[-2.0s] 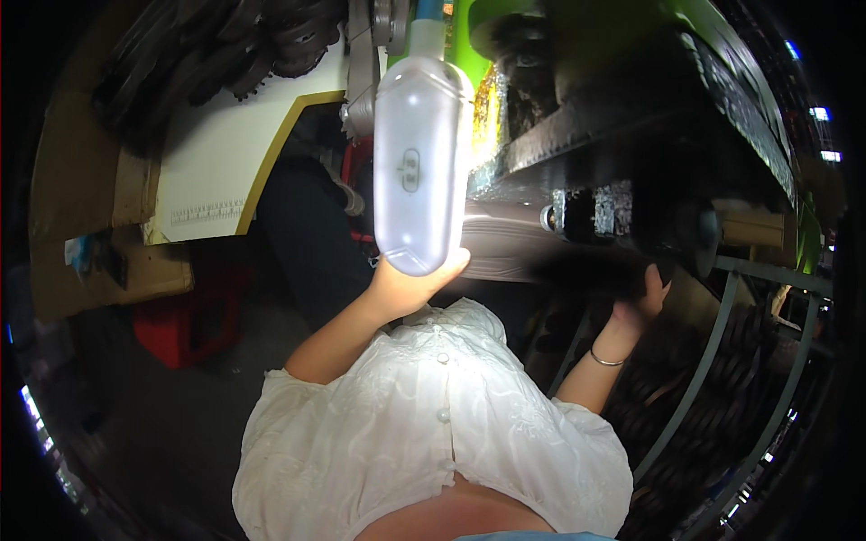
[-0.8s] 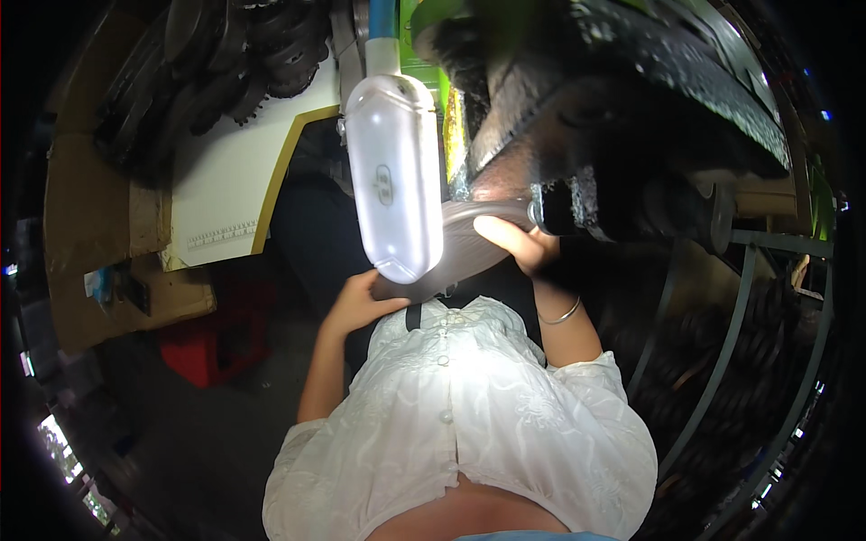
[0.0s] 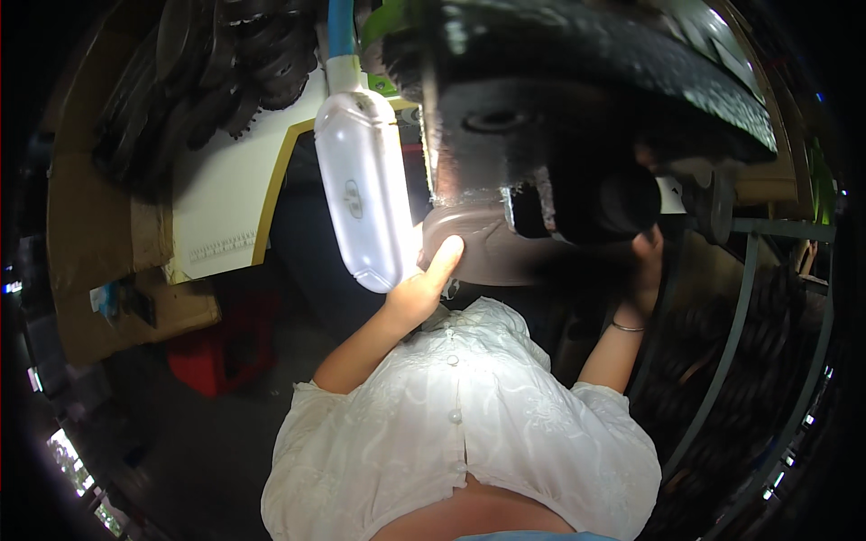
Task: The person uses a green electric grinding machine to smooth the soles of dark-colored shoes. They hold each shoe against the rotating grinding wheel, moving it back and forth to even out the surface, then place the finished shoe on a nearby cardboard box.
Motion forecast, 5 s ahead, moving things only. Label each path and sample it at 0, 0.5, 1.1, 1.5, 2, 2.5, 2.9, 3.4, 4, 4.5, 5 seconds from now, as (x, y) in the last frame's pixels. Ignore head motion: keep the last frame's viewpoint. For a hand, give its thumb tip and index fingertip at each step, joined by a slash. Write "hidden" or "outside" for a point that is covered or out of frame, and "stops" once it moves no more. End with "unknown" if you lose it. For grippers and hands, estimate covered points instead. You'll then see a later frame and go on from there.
dark brown shoe sole: (521, 246) (511, 240) (415, 250) (426, 248) (527, 252) hidden hidden hidden hidden hidden hidden
dark brown shoe sole: (323, 73) (323, 73) (323, 73) (323, 73) (323, 73) (323, 73) (304, 124) (451, 255) (486, 255) (533, 237) (476, 236)
left hand: (459, 245)/(458, 223) (404, 257)/(404, 241) (293, 274)/(293, 257) (361, 289)/(357, 272) (505, 303)/(503, 285) (419, 192)/(376, 177) (347, 171)/(309, 169) (471, 285)/(436, 233) (495, 240)/(488, 208) (463, 250)/(462, 221) (386, 261)/(386, 235)
right hand: (640, 235)/(634, 212) (650, 202)/(637, 162) (527, 232)/(518, 190) (472, 241)/(472, 178) (522, 194)/(550, 134) (558, 109)/(598, 81) (490, 191)/(501, 163) (468, 276)/(470, 240) (472, 311)/(471, 286) (665, 226)/(669, 192) (626, 217)/(618, 180)

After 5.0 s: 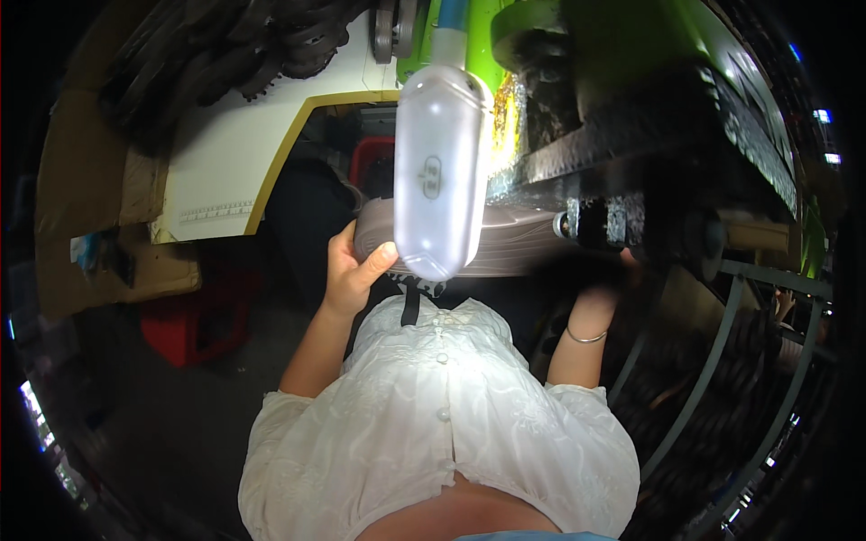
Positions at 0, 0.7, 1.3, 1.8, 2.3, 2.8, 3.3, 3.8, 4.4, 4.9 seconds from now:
dark brown shoe sole: (494, 238) (411, 260) (500, 259) (512, 262) (518, 244) (462, 247) (427, 240) (561, 254) (556, 251) (534, 243)
left hand: (392, 250)/(395, 224) (298, 292)/(299, 251) (501, 238)/(496, 209) (475, 242)/(474, 226) (413, 257)/(414, 236) (363, 274)/(364, 249) (334, 265)/(334, 242) (468, 245)/(477, 240) (487, 256)/(463, 235) (480, 238)/(463, 209)
right hand: (627, 243)/(623, 207) (517, 243)/(494, 205) (504, 238)/(492, 194) (603, 294)/(599, 263) (635, 240)/(630, 203) (590, 225)/(571, 169) (502, 245)/(505, 181) (647, 257)/(639, 218) (661, 270)/(648, 228) (666, 248)/(649, 207)

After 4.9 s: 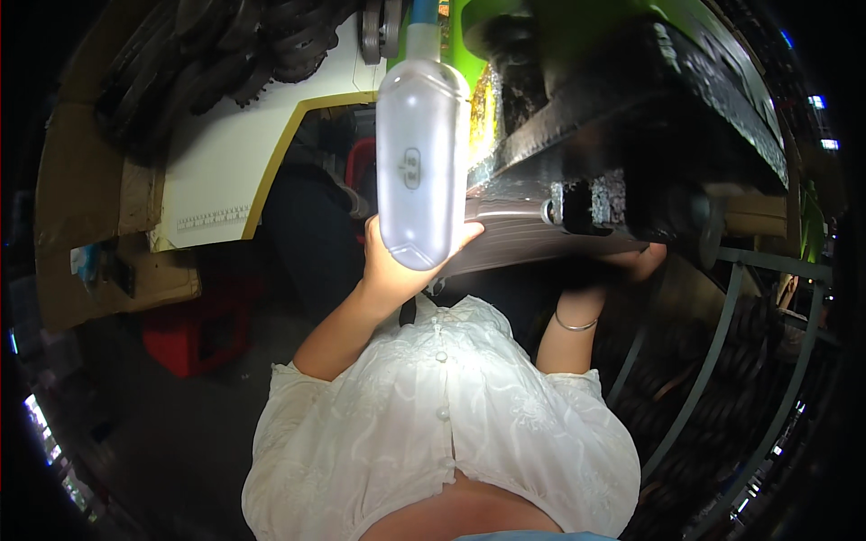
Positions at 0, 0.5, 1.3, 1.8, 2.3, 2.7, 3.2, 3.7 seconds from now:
dark brown shoe sole: (528, 235) (482, 238) (493, 254) (500, 240) (456, 239) (444, 240) (439, 253) (481, 234)
left hand: (473, 233)/(456, 205) (407, 240)/(382, 235) (456, 240)/(459, 242) (475, 239)/(445, 204) (399, 223)/(364, 195) (380, 260)/(352, 225) (418, 259)/(387, 233) (492, 242)/(480, 202)
right hand: (662, 236)/(642, 196) (599, 215)/(575, 176) (556, 248)/(543, 211) (611, 247)/(578, 213) (532, 247)/(515, 214) (492, 246)/(478, 223) (442, 240)/(436, 219) (515, 236)/(495, 205)

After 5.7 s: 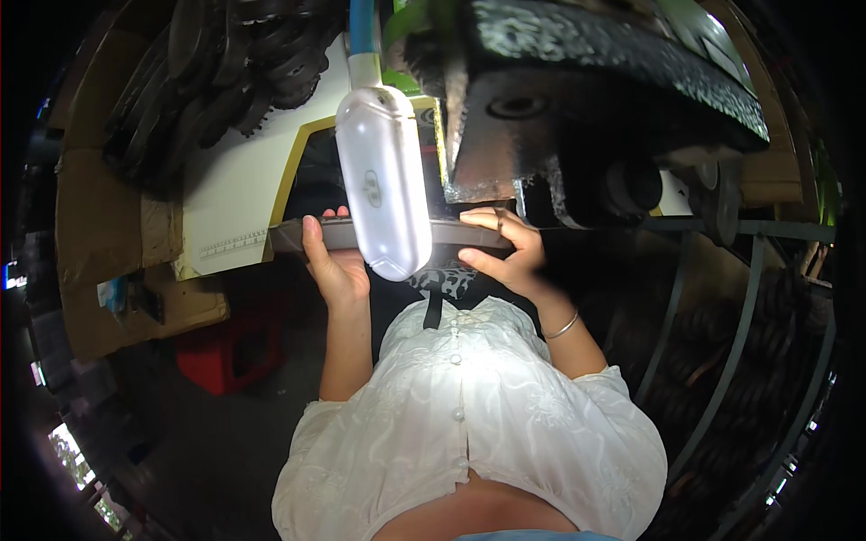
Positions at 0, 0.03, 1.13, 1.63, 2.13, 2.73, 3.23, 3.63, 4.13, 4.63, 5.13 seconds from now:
dark brown shoe sole: (399, 234) (400, 234) (635, 188) hidden hidden hidden hidden hidden hidden hidden hidden
dark brown shoe sole: hidden hidden hidden hidden (209, 63) (435, 247) (507, 243) (530, 251) (527, 232) (481, 236) (412, 267)
left hand: (308, 222)/(314, 214) (310, 222)/(316, 214) (464, 227)/(452, 207) (281, 92)/(264, 110) (257, 117)/(250, 87) (413, 225)/(374, 197) (517, 238)/(507, 207) (474, 249)/(469, 217) (447, 256)/(443, 232) (376, 263)/(374, 237) (312, 314)/(307, 277)
right hand: (475, 242)/(475, 220) (464, 252)/(468, 225) (697, 189)/(696, 183) (643, 152)/(674, 146) (538, 187)/(538, 174) (481, 295)/(476, 280) (471, 304)/(467, 275) (586, 284)/(592, 266) (667, 186)/(664, 163) (606, 205)/(591, 173) (508, 224)/(491, 200)

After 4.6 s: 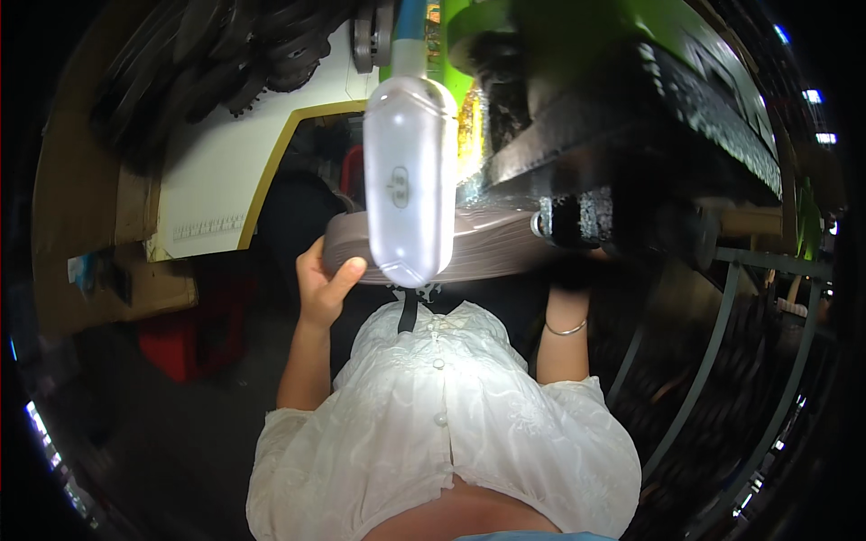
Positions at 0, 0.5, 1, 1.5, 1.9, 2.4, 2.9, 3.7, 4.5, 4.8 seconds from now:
dark brown shoe sole: (467, 243) (393, 268) (468, 255) (487, 275) (527, 248) (507, 241) (429, 256) (452, 250) (540, 257) (550, 242)
left hand: (358, 262)/(357, 235) (286, 310)/(283, 270) (459, 280)/(452, 255) (451, 243)/(442, 216) (447, 261)/(435, 228) (401, 266)/(394, 237) (326, 287)/(316, 255) (458, 292)/(454, 275) (425, 216)/(431, 227) (481, 259)/(469, 236)
right hand: (592, 223)/(580, 190) (496, 233)/(480, 207) (466, 240)/(470, 203) (529, 317)/(524, 290) (636, 235)/(627, 206) (623, 226)/(617, 182) (549, 233)/(537, 184) (455, 250)/(489, 165) (643, 309)/(621, 237) (653, 244)/(624, 200)

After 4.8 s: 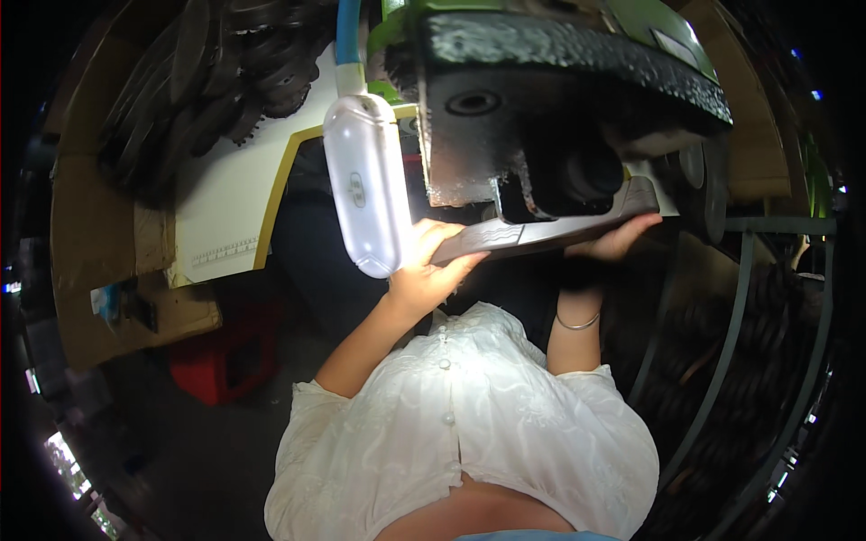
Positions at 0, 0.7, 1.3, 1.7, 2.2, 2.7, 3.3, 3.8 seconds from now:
dark brown shoe sole: (548, 230) (482, 239) (553, 249) hidden hidden hidden hidden hidden
dark brown shoe sole: hidden hidden hidden hidden (202, 59) (379, 229) (491, 244) (508, 251)
left hand: (481, 254)/(467, 234) (421, 259)/(416, 234) (420, 245)/(416, 250) (380, 185)/(373, 188) (226, 101)/(210, 89) (367, 215)/(292, 200) (506, 235)/(493, 208) (456, 250)/(456, 232)
right hand: (654, 218)/(620, 178) (566, 210)/(544, 178) (616, 224)/(629, 202) (598, 112)/(617, 96) (521, 181)/(528, 163) (447, 282)/(434, 256) (437, 310)/(429, 294) (569, 289)/(564, 263)

